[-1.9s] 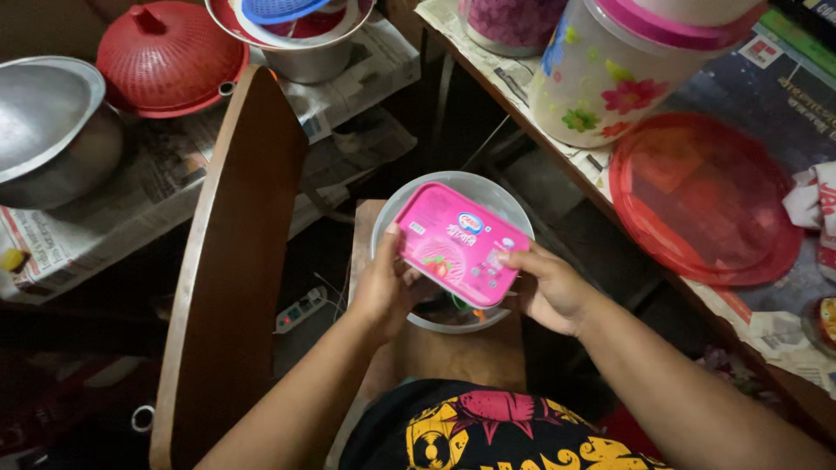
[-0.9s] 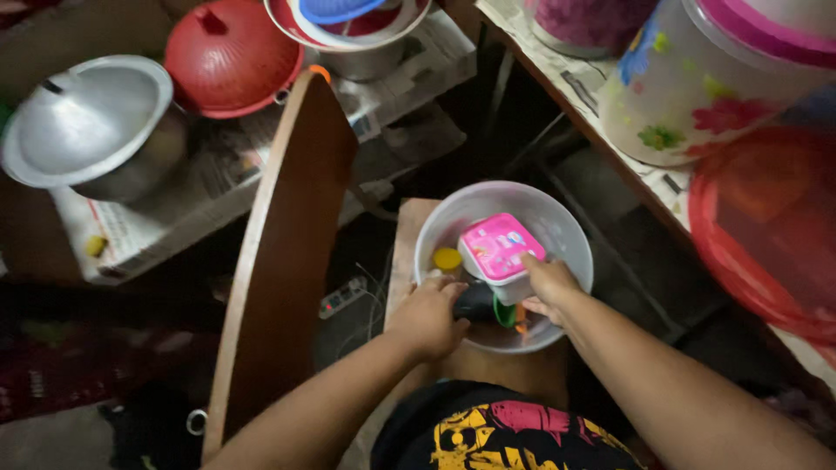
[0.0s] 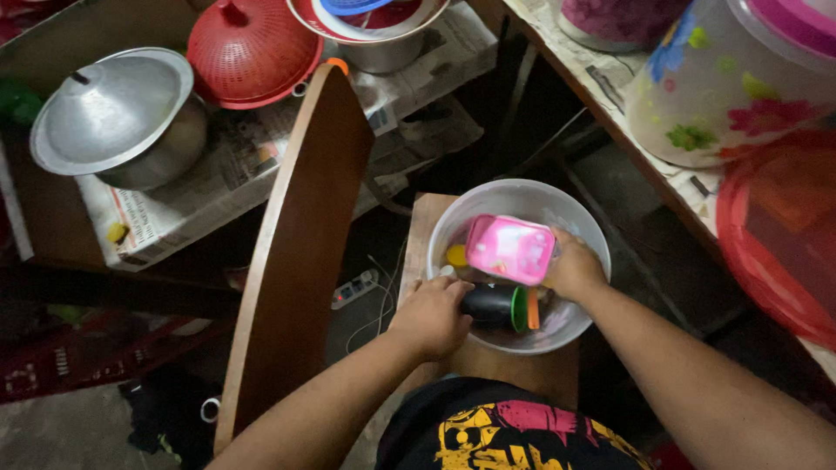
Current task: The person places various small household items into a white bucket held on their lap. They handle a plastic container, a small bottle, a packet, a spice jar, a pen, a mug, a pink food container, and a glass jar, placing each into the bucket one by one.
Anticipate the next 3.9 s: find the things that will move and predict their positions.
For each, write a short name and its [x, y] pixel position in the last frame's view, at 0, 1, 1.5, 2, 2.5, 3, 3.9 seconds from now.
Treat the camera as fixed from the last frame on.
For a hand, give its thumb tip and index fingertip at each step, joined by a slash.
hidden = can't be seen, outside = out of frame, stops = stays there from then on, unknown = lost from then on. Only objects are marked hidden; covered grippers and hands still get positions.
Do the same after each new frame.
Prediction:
pink-lidded rectangular food container: [509, 249] [492, 243] stops
glass jar with gold lid and yellow label: outside outside outside outside [759, 331] [611, 308] [560, 297]
left hand: [466, 323]/[467, 286] [569, 191]/[600, 204] [787, 334]/[794, 328] [792, 355]/[792, 357] [695, 274]/[721, 312] [561, 269]/[604, 292] [511, 258]/[548, 282]
right hand: [550, 265]/[554, 227] [582, 339]/[599, 266] outside outside [807, 369]/outside [648, 333]/[699, 262] [611, 298]/[634, 247]

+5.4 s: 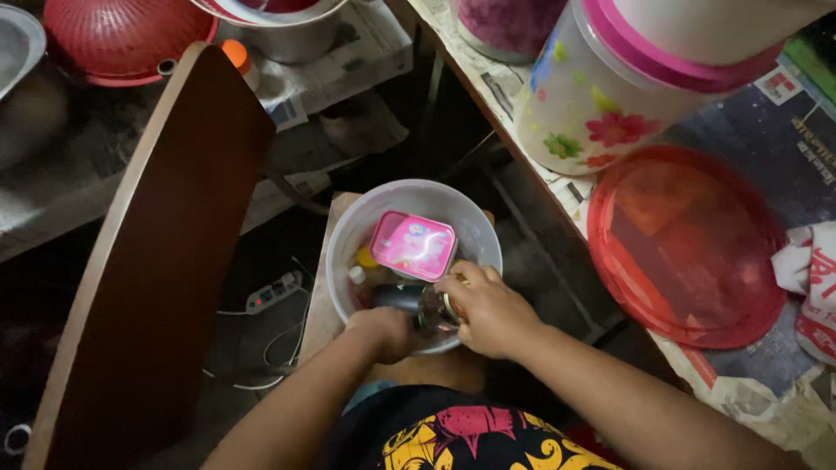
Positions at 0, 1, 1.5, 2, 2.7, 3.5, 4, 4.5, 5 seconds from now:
glass jar with gold lid and yellow label: [439, 307] [435, 307] [446, 288] [441, 297] [445, 304] [442, 308] [447, 313] stops
black mug with green interior: [396, 299] [383, 302] [375, 295] [375, 310] [374, 316] [381, 320] [379, 326] [369, 310] [396, 333]
round translucent red lid: [687, 247] [687, 247] [687, 247] [687, 247] [687, 247] [687, 247] [687, 247] [676, 237] [649, 273]
left hand: [416, 340]/[402, 333] [391, 318]/[393, 304] [359, 295]/[363, 288] [360, 308]/[362, 308] [360, 324]/[360, 325] [365, 319]/[366, 321] [399, 335]/[422, 289] [408, 343]/[423, 313] [428, 312]/[424, 288]
right hand: [466, 325]/[438, 286] [452, 327]/[424, 292] [457, 309]/[435, 273] [440, 321]/[434, 275] [448, 320]/[429, 293] [447, 326]/[422, 300] [460, 300]/[446, 271] [584, 272]/[605, 250] [556, 312]/[569, 307]

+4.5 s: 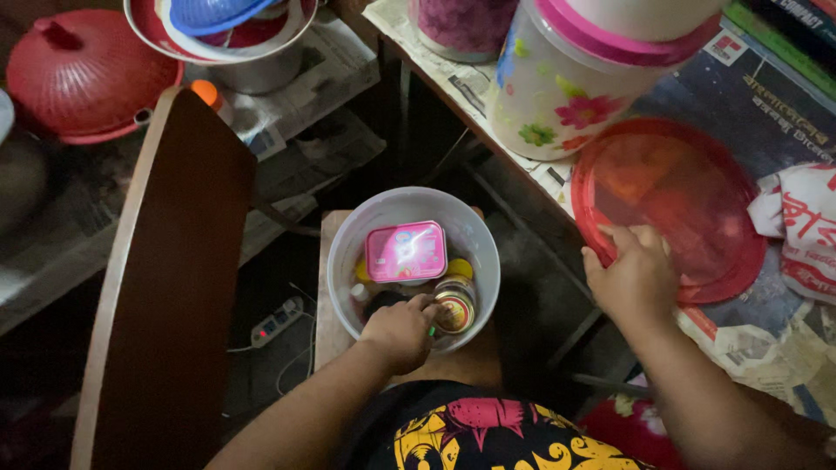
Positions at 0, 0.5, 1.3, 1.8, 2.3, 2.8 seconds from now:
black mug with green interior: [389, 309] [417, 330] [411, 318] stops
round translucent red lid: [667, 209] [653, 243] [631, 249] [596, 262] [502, 246] [430, 245]
left hand: [426, 340]/[437, 310] [442, 308]/[434, 286] [531, 262]/[536, 272] [506, 277]/[516, 263] [415, 302]/[419, 280] [318, 279]/[358, 268]
right hand: [588, 251]/[605, 228] [572, 289]/[583, 283] [568, 326]/[577, 315] [701, 276]/[733, 240] [553, 305]/[561, 257] [520, 288]/[501, 264]

